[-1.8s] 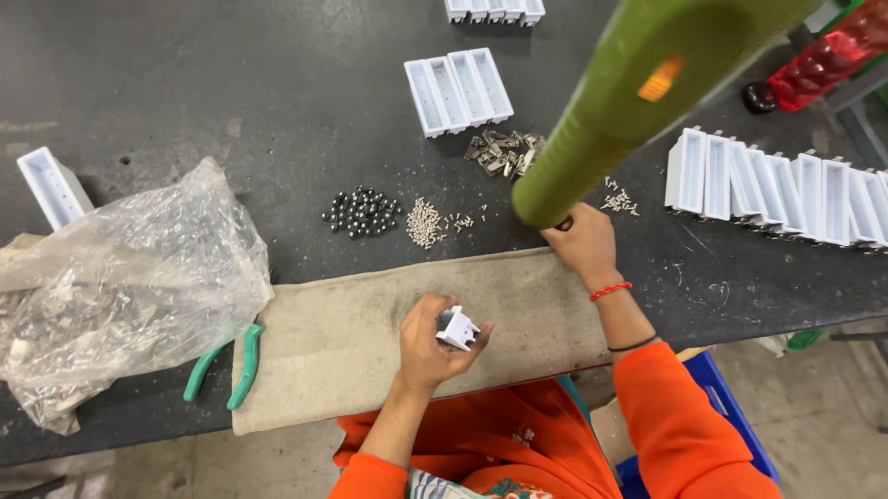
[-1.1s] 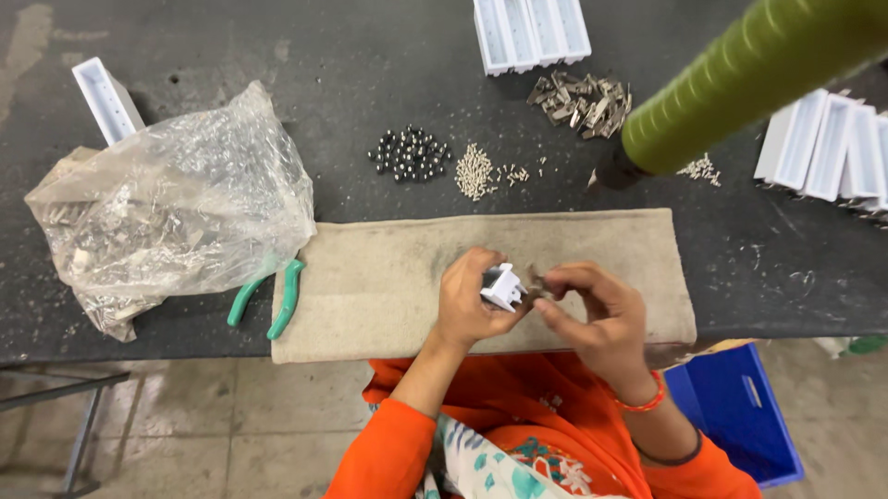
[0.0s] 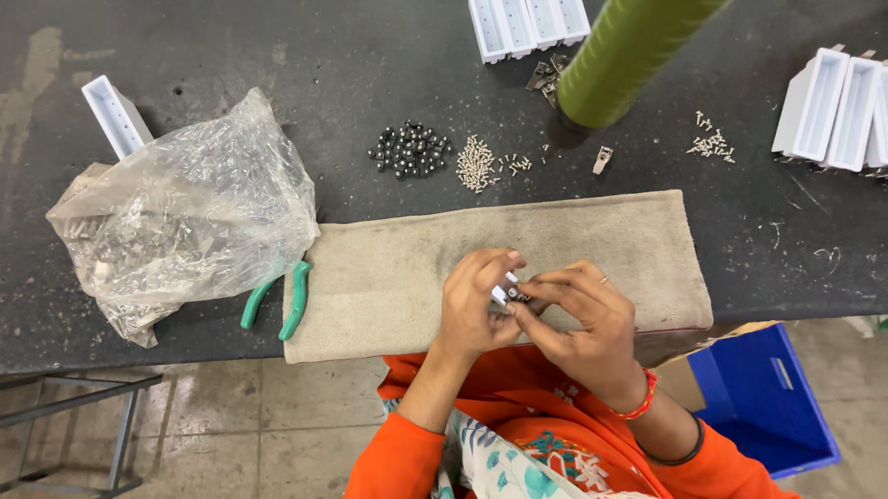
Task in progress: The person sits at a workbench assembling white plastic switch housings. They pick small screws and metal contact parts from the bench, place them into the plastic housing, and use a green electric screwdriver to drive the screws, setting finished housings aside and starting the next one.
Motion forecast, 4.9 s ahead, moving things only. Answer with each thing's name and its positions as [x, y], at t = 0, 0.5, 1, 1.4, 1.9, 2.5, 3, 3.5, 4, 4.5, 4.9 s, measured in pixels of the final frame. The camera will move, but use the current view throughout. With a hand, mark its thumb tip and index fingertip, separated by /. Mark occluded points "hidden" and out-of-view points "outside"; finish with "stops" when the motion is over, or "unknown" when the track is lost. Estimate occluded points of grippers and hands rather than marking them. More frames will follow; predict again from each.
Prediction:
green electric screwdriver: [631, 49] [631, 49] [631, 49] [631, 49] [631, 49] [631, 49] [707, 114] [746, 269] [731, 266] [693, 326] [665, 330]
small silver screw: hidden hidden hidden [551, 255] [515, 275] [517, 286] [515, 286] [526, 282] [530, 282] [531, 293] [522, 293]
left hand: [536, 295]/[511, 256] [540, 279]/[516, 248] [541, 286]/[512, 249] [541, 289]/[509, 251] [542, 299]/[513, 252] [541, 292]/[509, 250] [542, 284]/[505, 250] [546, 287]/[512, 244] [552, 288]/[515, 246] [554, 299]/[518, 255] [552, 292]/[511, 256]
right hand: [518, 306]/[525, 285] [570, 169]/[567, 158] [544, 161]/[539, 152] [557, 259]/[559, 243] [535, 305]/[527, 290] [531, 287]/[530, 274] [704, 176]/[702, 143] [756, 275]/[747, 248] [753, 272]/[737, 252] [763, 355]/[755, 313] [759, 374]/[734, 355]

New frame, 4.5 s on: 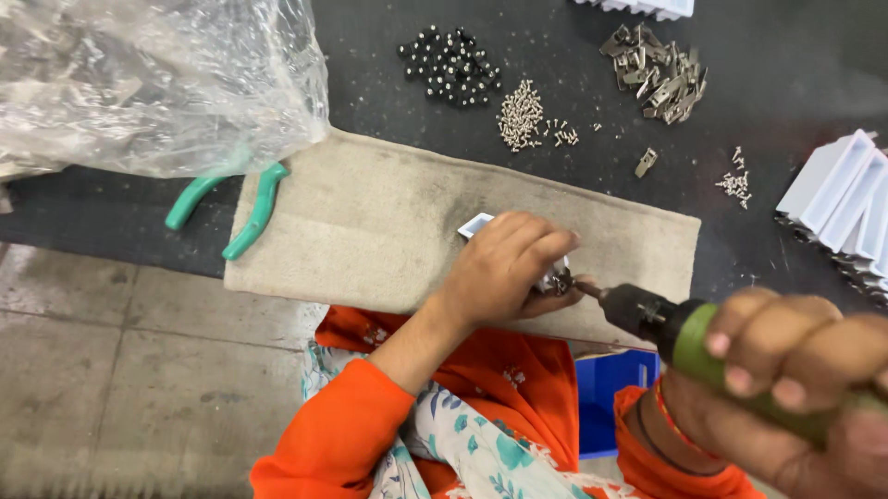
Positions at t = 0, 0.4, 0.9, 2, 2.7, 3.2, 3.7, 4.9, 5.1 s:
white plastic switch housing: [541, 269] [527, 261] [537, 252] [556, 265] [529, 253] [500, 220] [504, 224] [512, 223] [514, 228]
green electric screwdriver: [770, 374] [755, 375] outside outside outside outside outside outside outside
metal contact clip: [559, 281] [553, 280] [548, 258] [516, 301] hidden hidden hidden hidden hidden
left hand: [583, 294]/[571, 237] [587, 286]/[566, 237] [564, 254]/[554, 208] [575, 330]/[560, 279] [528, 276]/[533, 221] [504, 241]/[500, 192] [511, 246]/[507, 195] [548, 234]/[527, 191] [547, 242]/[531, 201]
right hand: [848, 426]/[856, 384] [850, 447]/[817, 418] [818, 341]/[861, 287] [568, 251]/[556, 221] [712, 337]/[763, 284] [868, 278]/[831, 233] [833, 281]/[773, 216] [875, 170]/[853, 130] [674, 162]/[674, 135]

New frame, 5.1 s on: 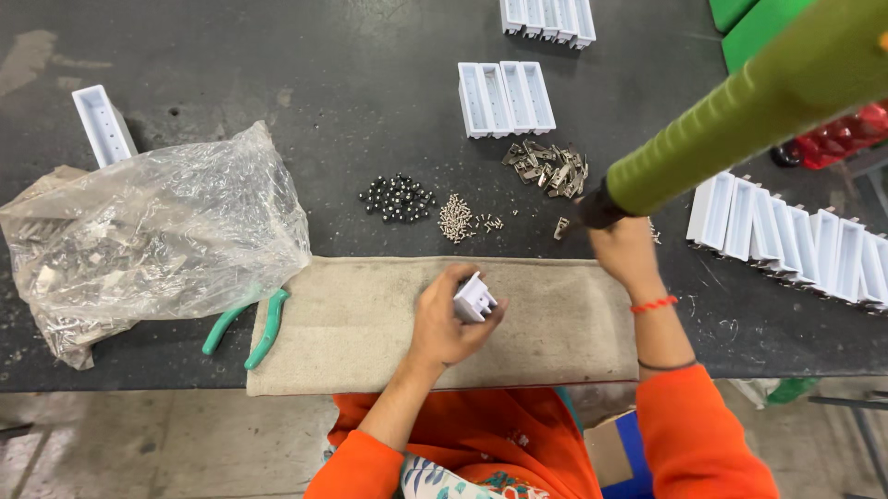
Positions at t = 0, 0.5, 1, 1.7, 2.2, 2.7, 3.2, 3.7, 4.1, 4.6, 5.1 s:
green electric screwdriver: [749, 111] [749, 111] [749, 111] [749, 111] [749, 111] [749, 111] [749, 111] [749, 111] [749, 111] [749, 111] [607, 88]
metal contact clip: [561, 229] [555, 231] [486, 294] [486, 305] [475, 307] [482, 302] [476, 305] [478, 304] [476, 305] [474, 302] [482, 309]
small silver screw: hidden hidden hidden hidden hidden [498, 223] [504, 246] [486, 311] [483, 311] [480, 301] [484, 303]
left hand: [502, 304]/[478, 275] [502, 310]/[476, 278] [483, 320]/[469, 281] [505, 318]/[473, 269] [501, 312]/[474, 278] [507, 311]/[478, 276] [506, 314]/[473, 278] [503, 316]/[478, 270] [506, 317]/[481, 273] [505, 309]/[477, 267] [510, 307]/[480, 268]
right hand: [594, 223]/[585, 204] [555, 247]/[559, 233] [483, 320]/[493, 298] [482, 322]/[489, 304] [525, 249]/[523, 243] [503, 224]/[502, 219] [507, 243]/[511, 229] [498, 323]/[494, 306] [494, 312]/[486, 305] [490, 298]/[495, 292] [552, 148]/[584, 83]

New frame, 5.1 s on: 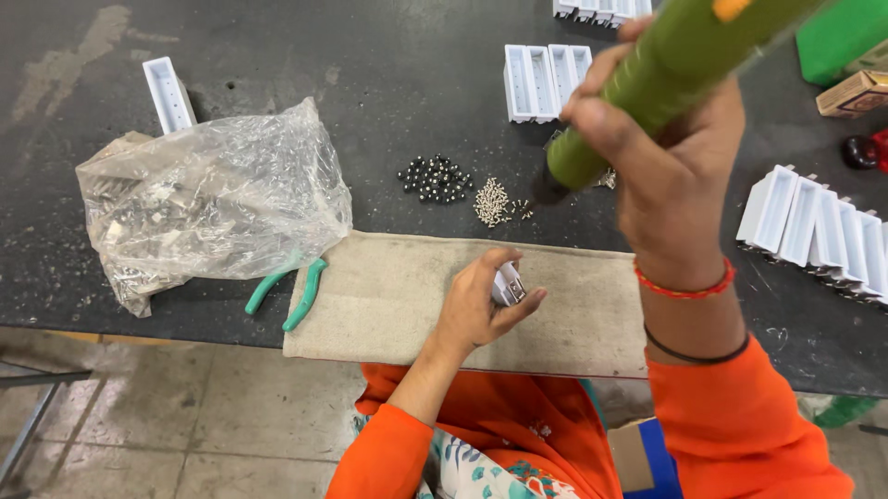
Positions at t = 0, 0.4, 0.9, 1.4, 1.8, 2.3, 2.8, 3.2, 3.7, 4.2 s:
white plastic switch housing: [506, 284] [510, 285] [514, 284] [519, 286] [517, 291] [517, 288] [553, 331] [561, 343] [551, 372] [510, 399]
green electric screwdriver: [666, 69] [739, 260] [729, 276] [704, 292] [642, 272] [689, 210] [711, 49] stops
metal contact clip: [516, 290] [519, 289] [523, 289] [529, 291] [535, 301] [527, 293] [574, 330] [581, 334] [567, 332] [486, 317]
small silver screw: [516, 288] [521, 289] [525, 288] [532, 289] [540, 298] [528, 291] hidden hidden hidden hidden
left hand: [542, 294]/[515, 253] [542, 296]/[517, 253] [547, 295]/[521, 252] [550, 300]/[526, 254] [559, 307]/[533, 264] [550, 299]/[518, 251] [561, 350]/[543, 288] [577, 360]/[560, 292] [596, 406]/[544, 287] [473, 373]/[525, 280]
right hand: [605, 126]/[644, 59] [692, 256]/[699, 241] [690, 271]/[702, 257] [683, 284]/[701, 263] [706, 304]/[708, 264] [714, 235]/[701, 187] [587, 353]/[594, 333] [588, 355]/[593, 343] [600, 356]/[573, 340] [566, 446]/[554, 415]

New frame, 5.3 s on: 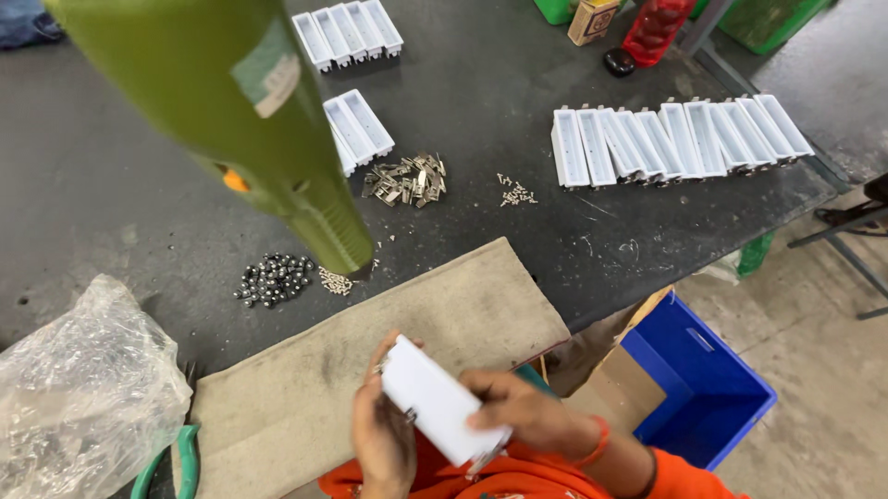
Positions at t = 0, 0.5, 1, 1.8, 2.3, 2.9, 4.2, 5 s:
white plastic switch housing: [441, 403] [539, 142] stops
white plastic switch housing: [307, 151] [307, 151] [307, 151] [307, 151] [322, 206] [346, 290] [380, 363] [380, 363]
green electric screwdriver: [236, 111] [236, 111] [236, 111] [236, 111] [236, 111] [236, 111] [418, 269] [399, 279]
left hand: [377, 380]/[397, 338] [395, 361]/[405, 348] [389, 359]/[407, 351] [369, 310]/[370, 299] [330, 169]/[324, 174] [305, 244]/[320, 269] [321, 303]/[313, 303] [305, 300]/[297, 291]
right hand: [473, 421]/[456, 409] [534, 167]/[544, 144] [503, 215]/[531, 176] [453, 249]/[461, 214] [463, 311]/[464, 296] [473, 297]/[471, 290] [416, 291]/[423, 273] [409, 291]/[417, 275]

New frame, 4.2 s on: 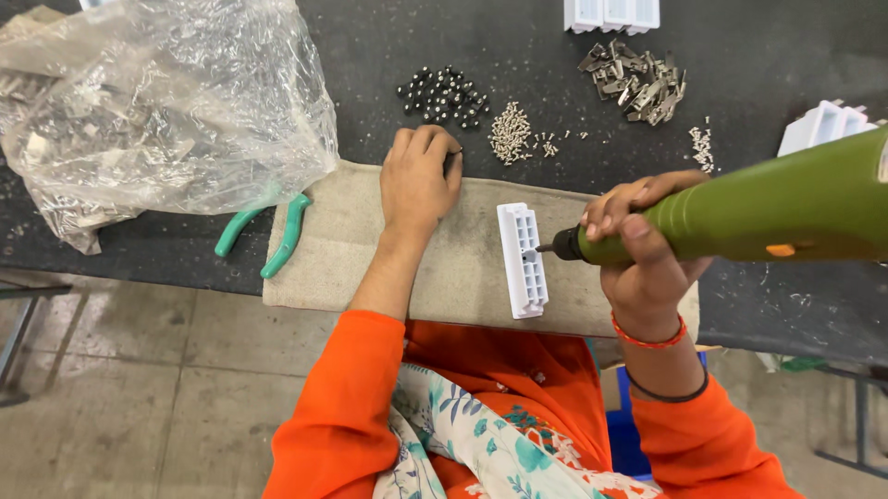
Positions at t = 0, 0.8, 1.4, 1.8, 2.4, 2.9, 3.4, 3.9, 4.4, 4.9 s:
green electric screwdriver: [756, 215] [717, 211] [719, 193] [773, 223] [769, 225] [747, 218] [723, 217] [736, 212] [719, 220] [704, 223]
small black plastic fitting: hidden hidden [453, 134] [531, 244] stops
left hand: [458, 156]/[452, 151] [448, 143]/[446, 128] [457, 144]/[454, 129] [527, 253]/[526, 242] [527, 263]/[528, 248] [528, 262]/[528, 249] [529, 262]/[529, 249] [556, 318]/[513, 198] [558, 316]/[518, 201] [559, 314]/[520, 199]
right hand: [634, 220]/[647, 205] [625, 214]/[643, 203] [600, 206]/[620, 194] [680, 208]/[695, 202] [645, 209]/[663, 203] [628, 208]/[645, 201] [615, 218]/[636, 206] [643, 201]/[658, 189] [631, 209]/[647, 198] [631, 216]/[646, 199]

